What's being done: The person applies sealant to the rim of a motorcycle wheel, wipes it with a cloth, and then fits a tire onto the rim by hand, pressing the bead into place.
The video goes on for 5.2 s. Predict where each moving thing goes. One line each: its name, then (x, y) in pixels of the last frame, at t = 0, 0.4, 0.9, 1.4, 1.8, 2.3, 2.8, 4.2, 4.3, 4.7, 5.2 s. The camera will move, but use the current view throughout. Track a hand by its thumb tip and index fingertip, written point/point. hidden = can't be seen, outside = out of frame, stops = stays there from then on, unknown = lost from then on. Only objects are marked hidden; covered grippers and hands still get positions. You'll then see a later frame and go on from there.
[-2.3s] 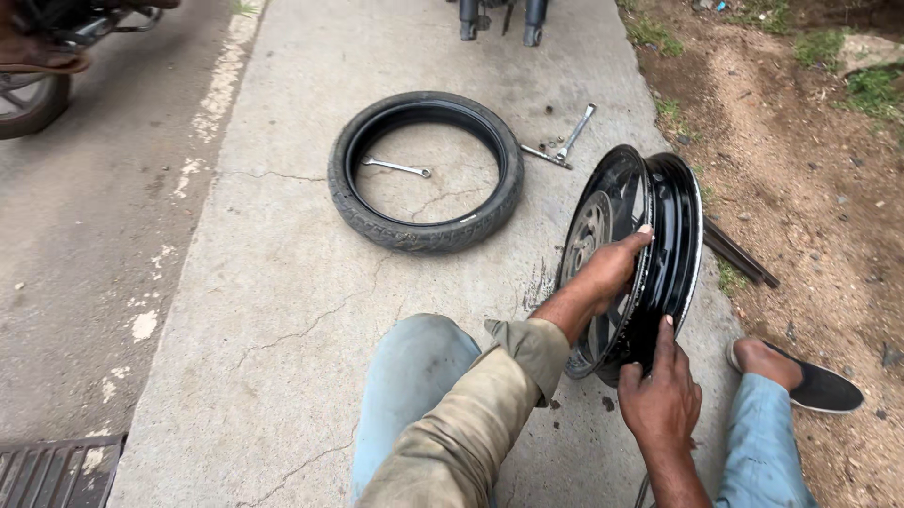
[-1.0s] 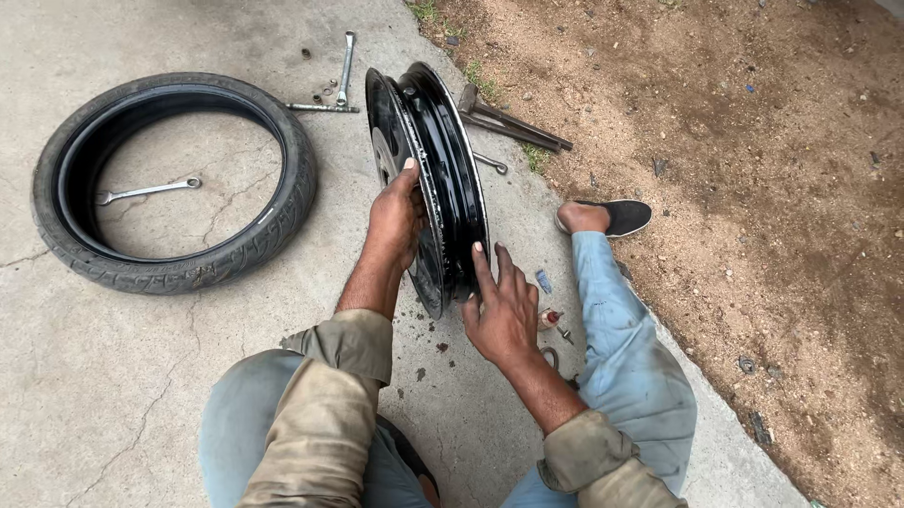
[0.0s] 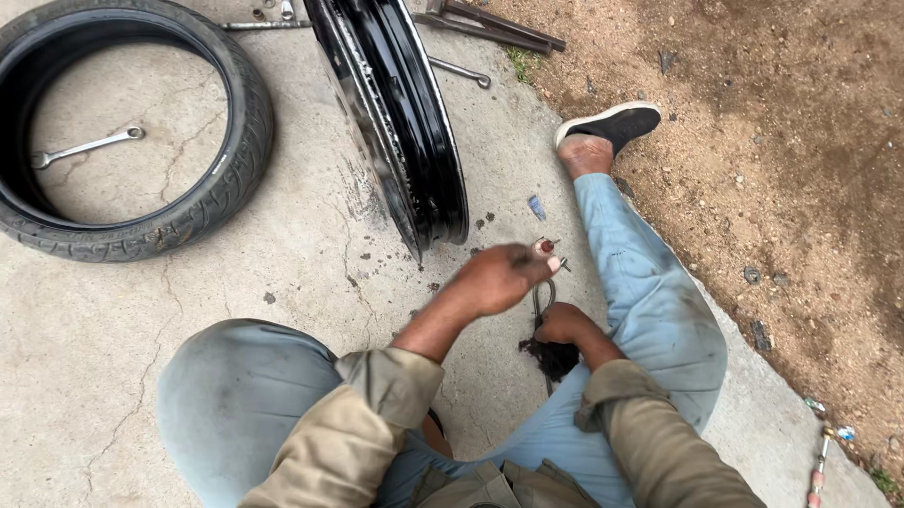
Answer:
black motorcycle wheel rim: (393, 113) (393, 113) (393, 113) (393, 113) (393, 113) (393, 113) (393, 113) (385, 84) (381, 86) (387, 96) (396, 105)
black rag: (552, 357) (517, 331) (499, 321) (512, 309) (508, 292) (520, 269) (530, 360) stops
left hand: (553, 265)/(531, 266) (513, 281)/(528, 305) (497, 276)/(500, 292) (494, 247)/(501, 267) (476, 237)/(480, 261) (524, 243)/(546, 253) (397, 117)/(394, 134) (382, 159)/(408, 174) (380, 160)/(408, 172) (364, 150)/(395, 156) (437, 154)/(349, 121)
right hand: (543, 336)/(551, 329) (522, 306)/(518, 295) (499, 325)/(494, 314) (522, 275)/(512, 273) (513, 263)/(505, 264) (519, 254)/(514, 254) (513, 292)/(516, 277) (414, 270)/(416, 208) (415, 280)/(413, 217) (439, 272)/(433, 244) (482, 254)/(475, 237)

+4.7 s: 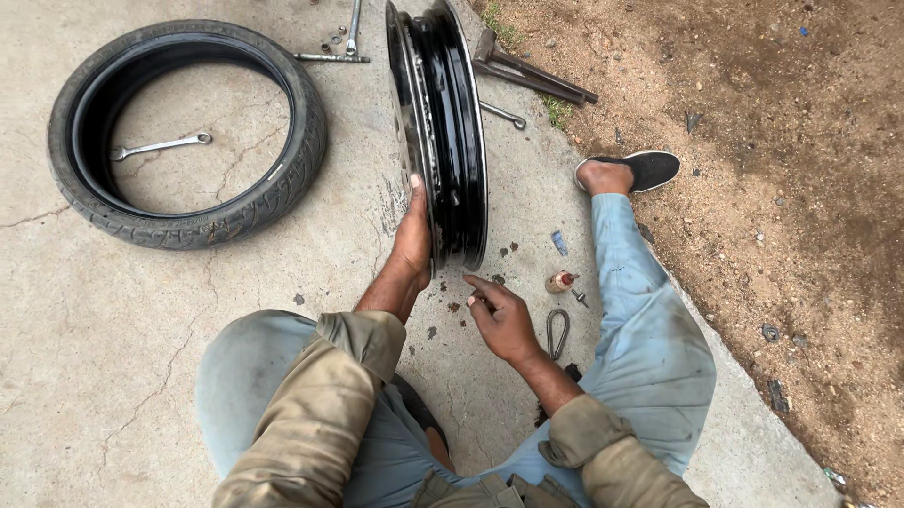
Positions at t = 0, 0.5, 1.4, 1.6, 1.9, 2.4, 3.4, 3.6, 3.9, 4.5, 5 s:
black motorcycle wheel rim: (438, 135) (450, 144) (434, 154) (416, 173) (424, 177) (421, 205) (418, 222) (425, 207) (416, 196) (409, 187) (407, 200)
black rag: (559, 392) (559, 392) (559, 392) (559, 392) (559, 392) (559, 392) (559, 392) (559, 392) (559, 392) (559, 392) (563, 413)
left hand: (414, 181)/(438, 189) (484, 189)/(405, 155) (374, 191)/(302, 118) (331, 162)/(248, 161) (390, 121)/(406, 127) (386, 148)/(429, 161) (396, 210)/(417, 211) (400, 193)/(416, 198) (380, 171)/(411, 183) (375, 137)/(421, 148) (309, 138)/(361, 146)
right hand: (470, 300)/(466, 273) (510, 286)/(504, 270) (525, 188)/(574, 107) (498, 175)/(539, 61) (473, 225)/(550, 143) (529, 285)/(483, 259) (502, 115)/(508, 96) (574, 138)/(584, 122) (566, 206)/(564, 159) (535, 209)/(513, 177) (559, 395)/(576, 382)

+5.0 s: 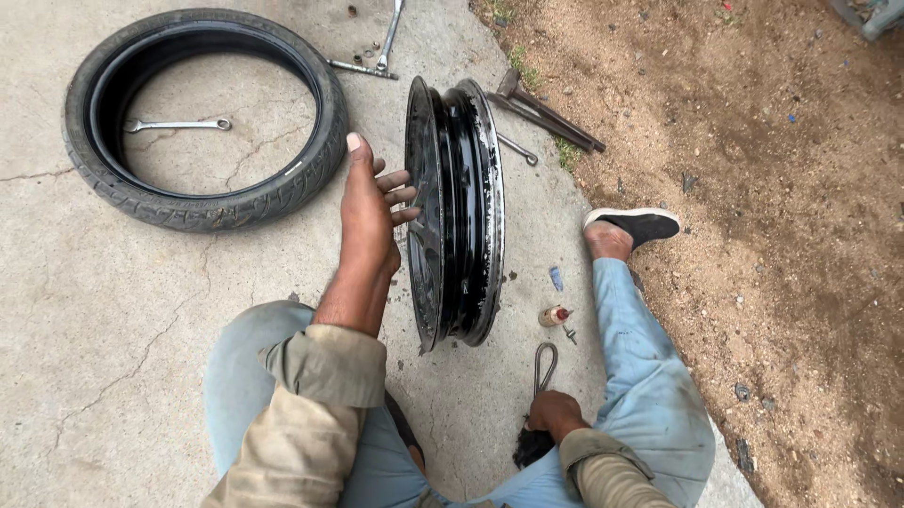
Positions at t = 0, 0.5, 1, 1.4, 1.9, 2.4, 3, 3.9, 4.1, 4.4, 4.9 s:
black motorcycle wheel rim: (455, 213) (455, 213) (455, 213) (455, 213) (450, 216) (443, 200) (433, 201) (447, 161) (449, 165) (446, 172) (446, 172)
black rag: (533, 444) (532, 432) (529, 409) (508, 394) (514, 416) (514, 416) (514, 416) (514, 416) (514, 421) (516, 434) (547, 365)
left hand: (354, 138)/(389, 156) (518, 297)/(482, 229) (461, 226)/(465, 219) (407, 205)/(381, 217) (444, 259)/(462, 277) (439, 237)/(464, 247) (431, 166)/(466, 182) (421, 87)/(422, 102) (419, 90)/(421, 105) (393, 125)/(408, 149) (388, 144)/(393, 159)
right hand: (528, 427)/(543, 416) (532, 399)/(536, 395) (538, 395)/(543, 383) (524, 373)/(522, 354) (528, 161)/(479, 128) (527, 222)/(488, 199) (520, 276)/(476, 260) (511, 351)/(492, 327) (523, 426)/(529, 397) (523, 413)/(524, 405) (553, 349)/(553, 347)

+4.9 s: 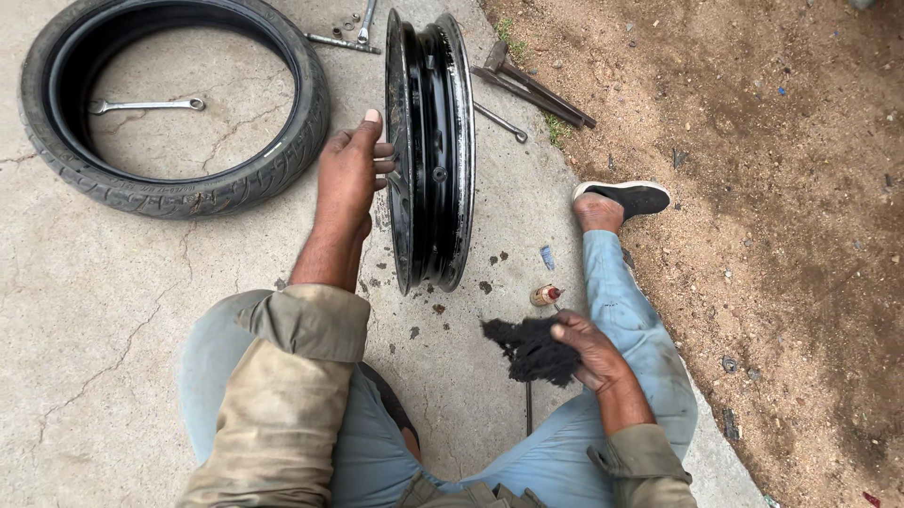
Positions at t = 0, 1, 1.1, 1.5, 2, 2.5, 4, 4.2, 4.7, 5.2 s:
black motorcycle wheel rim: (429, 150) (429, 150) (429, 150) (429, 150) (429, 150) (429, 150) (438, 140) (436, 138) (434, 167) (448, 195)
black rag: (534, 349) (533, 275) (520, 305) (561, 290) (561, 325) (560, 276) (468, 65) (458, 66) (455, 125) (466, 169)
left hand: (370, 122)/(376, 138) (542, 256)/(536, 243) (524, 245)/(521, 243) (565, 282)/(558, 257) (545, 280)/(568, 300) (389, 132)/(388, 151) (421, 197)/(439, 213) (420, 191)/(440, 208) (419, 153)/(456, 169) (425, 91)/(457, 105)
right hand: (540, 332)/(540, 331) (601, 298)/(527, 278) (600, 299)/(521, 282) (603, 306)/(537, 282) (543, 325)/(550, 290) (580, 235)/(567, 229) (474, 36)/(461, 36) (484, 80)/(469, 76) (492, 148)/(472, 136) (502, 193)/(483, 179)

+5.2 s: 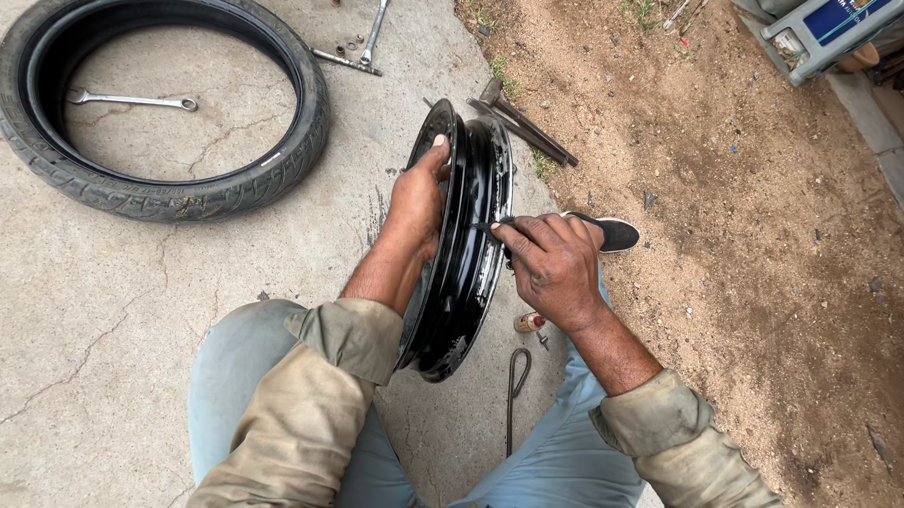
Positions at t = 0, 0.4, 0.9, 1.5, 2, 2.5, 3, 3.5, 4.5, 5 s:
black motorcycle wheel rim: (455, 240) (454, 207) (442, 183) (435, 168) (432, 201) (429, 190) (429, 180) (427, 184) (415, 175) (404, 177)
black rag: (497, 226) (488, 248) (483, 193) (471, 230) (466, 252) (473, 221) (481, 225) (472, 246) (479, 336) (482, 369)
left hand: (442, 142)/(469, 157) (436, 111)/(460, 126) (423, 226)/(426, 243) (422, 203)/(442, 220) (400, 122)/(436, 135) (390, 198)/(393, 223) (425, 235)/(426, 252) (433, 219)/(432, 246) (401, 139)/(421, 152) (385, 136)/(405, 143)
right hand: (513, 245)/(498, 231) (497, 273)/(482, 248) (500, 220)/(486, 191) (485, 254)/(471, 228) (486, 277)/(468, 253) (483, 248)/(466, 221) (488, 256)/(473, 228) (493, 272)/(477, 244) (465, 329)/(447, 304) (477, 345)/(469, 328)

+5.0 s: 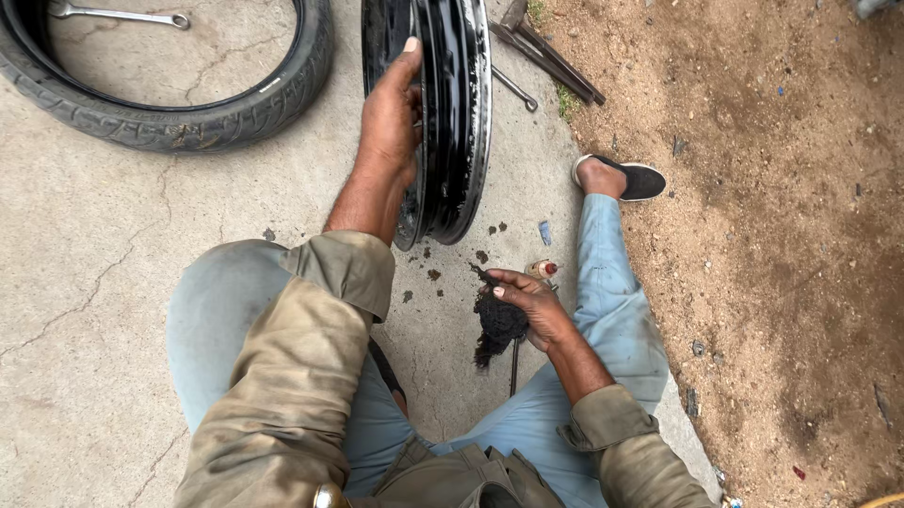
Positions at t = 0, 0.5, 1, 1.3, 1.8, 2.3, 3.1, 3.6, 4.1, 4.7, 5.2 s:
black motorcycle wheel rim: (428, 106) (421, 99) (424, 89) (423, 85) (423, 77) (416, 119) (421, 136) (433, 117) (472, 120) (473, 85) (517, 148)
black rag: (499, 317) (521, 344) (511, 282) (517, 133) (476, 56) (465, 188) (454, 327) (529, 385) (543, 382) stops
left hand: (408, 54)/(430, 66) (386, 127)/(386, 145) (411, 135)/(425, 151) unknown
right hand: (496, 293)/(488, 275) (503, 313)/(507, 312) (510, 250)/(509, 236) (512, 90)/(511, 79) (471, 99)/(469, 84) (468, 156)/(466, 140) (458, 319)/(450, 305) (509, 367)/(517, 351) (495, 358)/(495, 342) (493, 352)/(491, 337) (525, 324)/(524, 317)

